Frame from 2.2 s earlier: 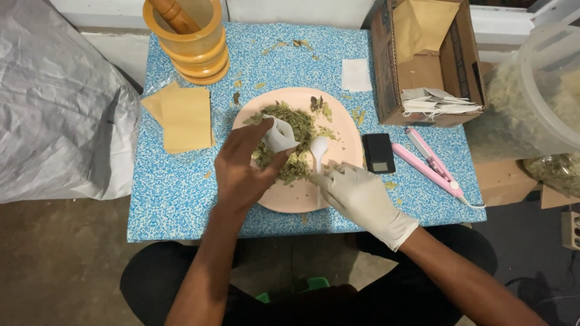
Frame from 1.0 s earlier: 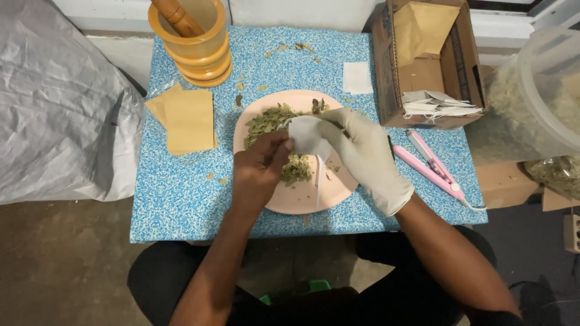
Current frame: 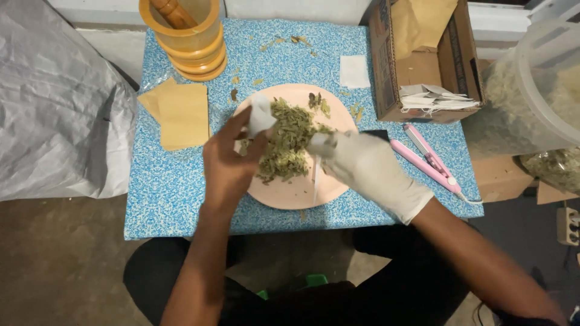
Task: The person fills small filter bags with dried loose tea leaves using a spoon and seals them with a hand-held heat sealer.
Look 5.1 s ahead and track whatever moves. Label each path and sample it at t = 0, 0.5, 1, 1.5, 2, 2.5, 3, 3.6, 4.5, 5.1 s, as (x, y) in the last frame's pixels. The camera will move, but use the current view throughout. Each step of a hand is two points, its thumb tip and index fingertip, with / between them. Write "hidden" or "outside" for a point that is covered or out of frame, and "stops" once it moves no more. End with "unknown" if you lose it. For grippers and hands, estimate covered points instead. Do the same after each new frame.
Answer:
white filter bag: (260, 117) (257, 115) (259, 119) (271, 125) (268, 124) (279, 131) (288, 138) (289, 140) (266, 128) (268, 129)
white plastic spoon: (315, 168) (320, 156) (349, 147) (330, 148) (330, 147) (354, 129) (351, 116) (341, 124) (350, 144) (354, 147)
left hand: (266, 134)/(251, 107) (266, 131)/(250, 108) (266, 135)/(248, 114) (277, 138)/(263, 119) (276, 138)/(259, 118) (282, 146)/(270, 125) (288, 150)/(281, 131) (293, 153)/(282, 130) (269, 143)/(256, 119) (271, 143)/(257, 118)
right hand: (337, 155)/(330, 155) (320, 160)/(327, 176) (355, 150)/(351, 149) (339, 145)/(332, 144) (340, 146)/(333, 142) (369, 125)/(360, 121) (366, 113)/(358, 108) (351, 125)/(343, 120) (355, 145)/(347, 140) (368, 141)/(359, 141)

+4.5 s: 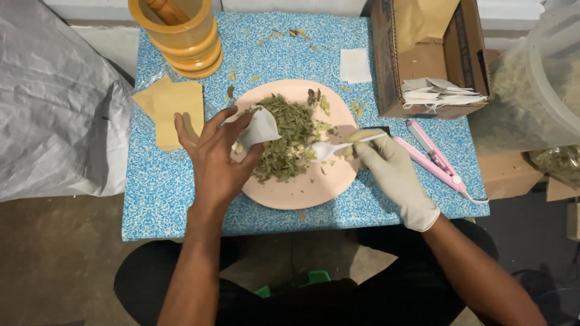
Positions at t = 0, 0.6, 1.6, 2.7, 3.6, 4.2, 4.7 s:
white filter bag: (260, 128) (262, 129) (267, 132) (285, 143) (254, 124) (261, 126) (267, 129)
white plastic spoon: (348, 144) (352, 147) (333, 145) (344, 129) (304, 148) (343, 165) (327, 161)
left hand: (264, 143)/(250, 119) (266, 143)/(251, 117) (268, 147)/(258, 120) (291, 157)/(279, 132) (259, 141)/(244, 111) (266, 144)/(250, 114) (270, 146)/(255, 117)
right hand: (354, 144)/(345, 139) (367, 140)/(358, 140) (345, 143)/(337, 139) (355, 129)/(347, 123) (318, 151)/(308, 146) (356, 170)/(345, 167) (336, 164)/(329, 159)

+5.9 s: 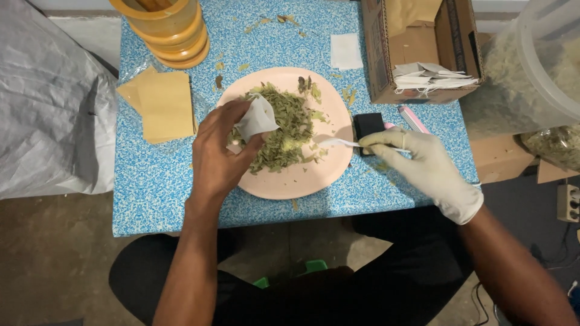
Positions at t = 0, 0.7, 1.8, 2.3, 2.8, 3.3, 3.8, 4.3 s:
white filter bag: (257, 118) (256, 117) (260, 121) (271, 128) (277, 134) (272, 128) (253, 116) (256, 119)
white plastic spoon: (357, 145) (358, 139) (338, 137) (355, 118) (334, 126) (332, 122) (340, 148) (322, 145)
left hand: (262, 136)/(247, 105) (262, 136)/(246, 106) (263, 137)/(249, 107) (274, 144)/(263, 114) (278, 146)/(272, 120) (276, 145)/(263, 118) (260, 135)/(239, 105) (264, 135)/(244, 104)
right hand: (373, 150)/(361, 144) (370, 139)/(361, 135) (346, 127)/(341, 130) (372, 107)/(361, 111) (346, 118)/(335, 122) (345, 123)/(334, 122) (353, 139)/(346, 145) (333, 136)/(325, 142)

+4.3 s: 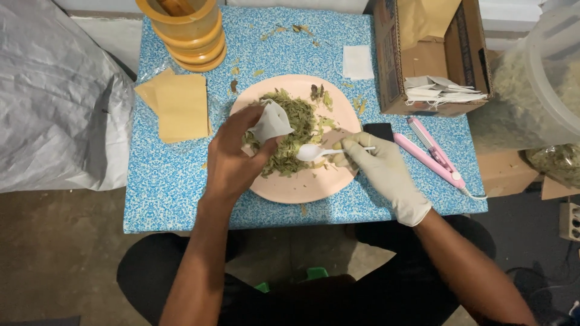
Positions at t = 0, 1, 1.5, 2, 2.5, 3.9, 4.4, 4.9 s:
white filter bag: (272, 122) (273, 122) (274, 124) (284, 132) (288, 135) (278, 123) (281, 124) (300, 127)
white plastic spoon: (333, 151) (345, 145) (349, 140) (368, 124) (354, 128) (330, 147) (327, 153) (327, 153)
left hand: (279, 139)/(261, 107) (280, 140)/(265, 109) (282, 140)/(266, 111) (286, 146)/(278, 119) (288, 148)/(282, 123) (287, 137)/(270, 108) (290, 135)/(273, 106) (306, 149)/(290, 115)
right hand: (345, 143)/(337, 148) (353, 138)/(346, 141) (364, 131)/(354, 136) (391, 114)/(376, 120) (373, 121)/(360, 125) (323, 176)/(324, 162) (315, 182)/(320, 158) (320, 128)/(321, 120)

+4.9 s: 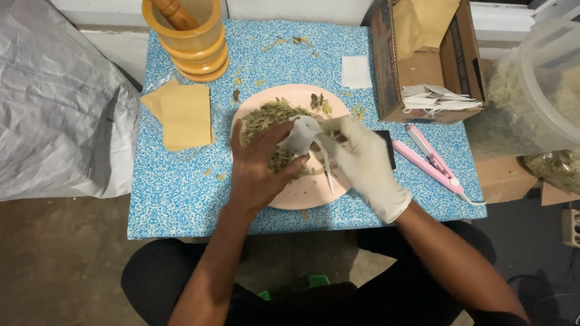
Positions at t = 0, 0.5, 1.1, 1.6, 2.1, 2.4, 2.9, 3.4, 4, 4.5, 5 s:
white filter bag: (301, 134) (305, 139) (289, 127) (285, 124) (284, 124) (286, 126) (289, 128) (292, 130) (329, 163) (364, 149) (387, 137)
pink hand-held heat sealer: (430, 163) (430, 163) (430, 163) (430, 163) (430, 163) (430, 163) (441, 156) (445, 160) (454, 159) stops
left hand: (307, 156)/(291, 123) (292, 145)/(291, 127) (271, 131)/(272, 125) (267, 129)/(271, 122) (265, 129)/(268, 121) (267, 130)/(270, 124) (270, 131)/(273, 123) (273, 132)/(274, 127) (313, 162)/(314, 152) (313, 158)/(314, 136) (283, 139)/(290, 121)
right hand: (320, 135)/(321, 127) (324, 126)/(321, 116) (340, 124)/(326, 114) (410, 163)/(396, 160) (409, 167)/(392, 160) (408, 164)/(389, 159) (412, 165)/(428, 137) (418, 152)/(433, 130) (337, 181)/(339, 145) (380, 146)/(376, 142) (402, 138)/(403, 135)

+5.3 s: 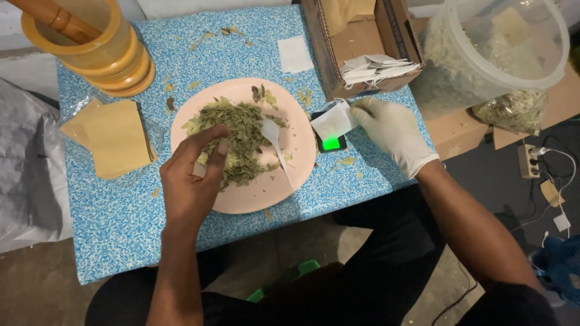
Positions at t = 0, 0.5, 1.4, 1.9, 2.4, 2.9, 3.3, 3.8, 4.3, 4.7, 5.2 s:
white filter bag: (333, 120) (334, 124) (334, 124) (334, 124) (334, 124) (334, 124) (332, 124) (344, 120) (289, 148) (264, 138) (256, 135)
left hand: (219, 145)/(222, 124) (214, 144)/(220, 126) (211, 141)/(220, 126) (214, 141)/(221, 128) (215, 141)/(221, 128) (216, 140)/(222, 127) (215, 141)/(221, 128) (228, 146)/(232, 132) (269, 157)/(273, 134) (244, 146)/(244, 135) (245, 143)/(239, 126)
right hand: (351, 110)/(353, 107) (386, 87)/(380, 87) (376, 106)/(368, 122) (366, 115)/(357, 129) (366, 120)/(353, 125) (366, 124)/(351, 121) (363, 128)/(348, 122) (363, 116)/(355, 110) (317, 144)/(307, 145) (286, 135)/(284, 121) (274, 129)/(275, 120)

